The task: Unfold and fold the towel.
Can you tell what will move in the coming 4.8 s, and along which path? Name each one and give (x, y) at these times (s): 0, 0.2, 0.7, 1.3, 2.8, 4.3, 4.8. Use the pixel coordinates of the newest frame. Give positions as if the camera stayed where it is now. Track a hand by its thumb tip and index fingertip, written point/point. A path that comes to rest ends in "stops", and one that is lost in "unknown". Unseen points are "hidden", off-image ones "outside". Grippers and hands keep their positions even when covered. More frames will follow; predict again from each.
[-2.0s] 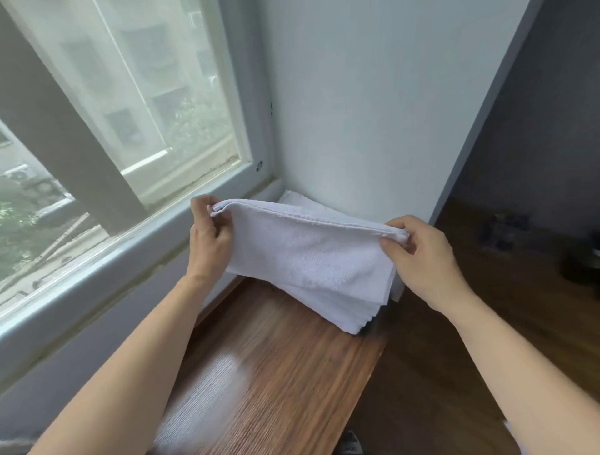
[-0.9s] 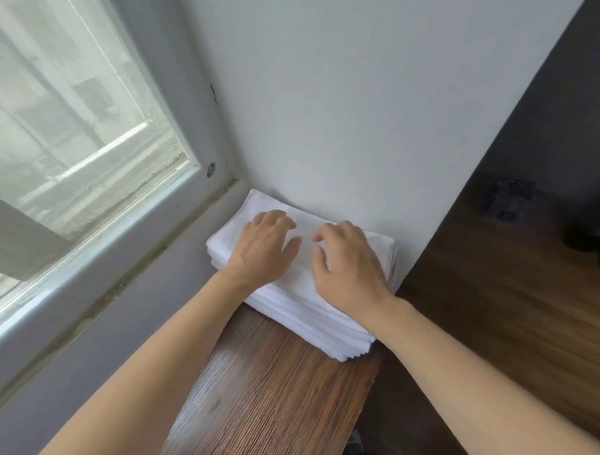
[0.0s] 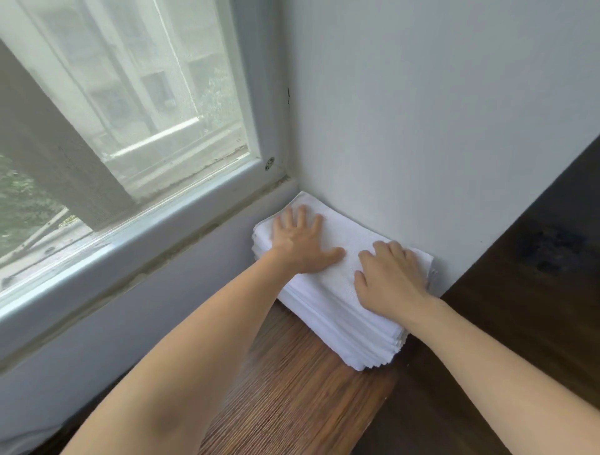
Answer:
left hand: (342, 247)/(317, 213) (327, 241)/(316, 216) (321, 243)/(304, 220) (39, 407)/(32, 393) outside unknown
right hand: (360, 270)/(368, 267) (334, 258)/(339, 237) (355, 279)/(362, 255) (53, 368)/(67, 333) outside unknown

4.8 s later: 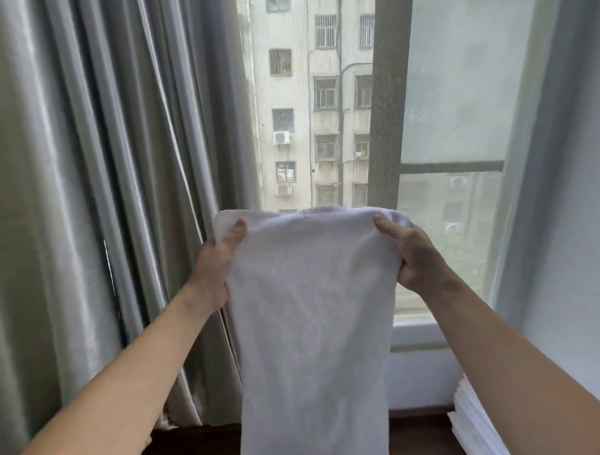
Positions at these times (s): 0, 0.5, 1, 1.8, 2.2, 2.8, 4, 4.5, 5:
white towel: (314, 333) (304, 343) (318, 299) outside outside outside outside outside (312, 403)
left hand: (244, 217)/(256, 231) (224, 225)/(228, 239) (225, 179)/(223, 197) (197, 400)/(212, 400) outside outside (259, 453)/(256, 447) (240, 433)/(243, 430) (239, 371)/(238, 373)
right hand: (372, 216)/(364, 217) (386, 218)/(380, 228) (382, 170)/(378, 180) (442, 368)/(431, 372) outside (393, 448)/outside (383, 434)/(382, 430) (396, 415)/(395, 416) (382, 352)/(383, 353)

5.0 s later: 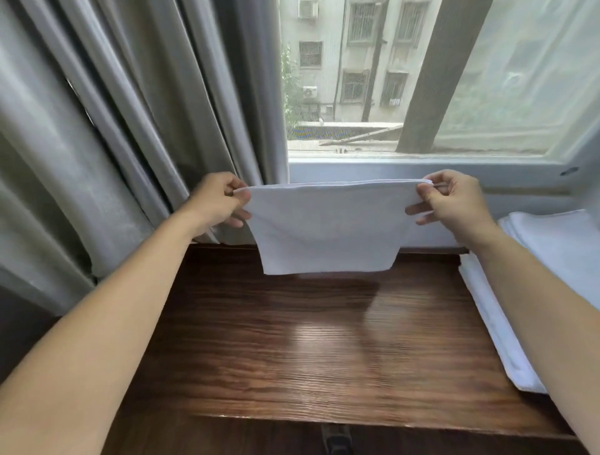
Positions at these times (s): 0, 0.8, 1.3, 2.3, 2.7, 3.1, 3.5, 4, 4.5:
white towel: (330, 227) (341, 271) (334, 246) (329, 297) (325, 356) (326, 331) (325, 319) stops
left hand: (246, 193)/(245, 195) (334, 199)/(353, 184) (259, 190)/(258, 191) (242, 316)/(247, 314) (245, 403)/(247, 403) (254, 308)/(258, 308) (265, 281)/(265, 280) (310, 301)/(308, 286) (300, 311)/(284, 284)
right hand: (422, 185)/(421, 187) (350, 187)/(350, 198) (412, 184)/(412, 187) (411, 319)/(409, 315) (410, 422)/(405, 419) (403, 319)/(398, 319) (389, 290)/(386, 292) (339, 308)/(340, 292) (362, 317)/(366, 293)

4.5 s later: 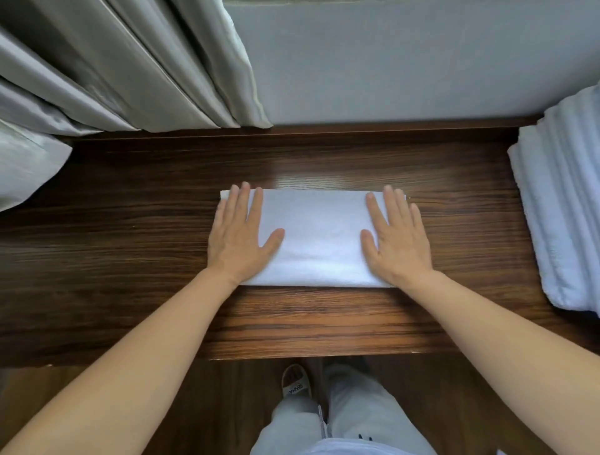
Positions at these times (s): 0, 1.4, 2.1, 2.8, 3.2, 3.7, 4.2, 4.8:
white towel: (319, 238) (316, 240) (468, 191) outside outside outside outside outside
left hand: (279, 228)/(254, 190) (242, 210)/(240, 199) (330, 110)/(330, 99) outside outside outside outside outside
right hand: (365, 230)/(373, 195) (390, 214)/(390, 201) outside outside outside outside outside outside

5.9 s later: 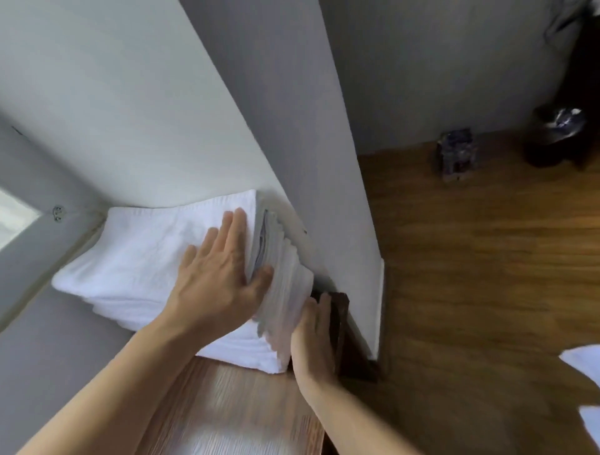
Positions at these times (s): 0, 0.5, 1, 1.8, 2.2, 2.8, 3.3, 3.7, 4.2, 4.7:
white towel: (169, 251) (169, 251) (169, 251) (169, 251) (169, 251) (169, 251) (169, 251) (176, 242) (140, 244) (140, 244)
left hand: (268, 263)/(234, 204) (275, 265)/(236, 212) (259, 252)/(226, 214) (134, 326)/(137, 335) (149, 326)/(143, 337) (155, 332)/(153, 343) (110, 273)/(94, 291) (47, 264)/(65, 276) (137, 220)/(134, 206) (142, 243)/(126, 231)
right hand: (311, 295)/(320, 287) (274, 281)/(285, 273) (269, 254)/(258, 253) (115, 305)/(98, 267) (129, 312)/(84, 274) (155, 256)/(154, 244) (165, 267)/(171, 247) (178, 282)/(179, 262) (118, 245)/(148, 243) (155, 262)/(166, 228)

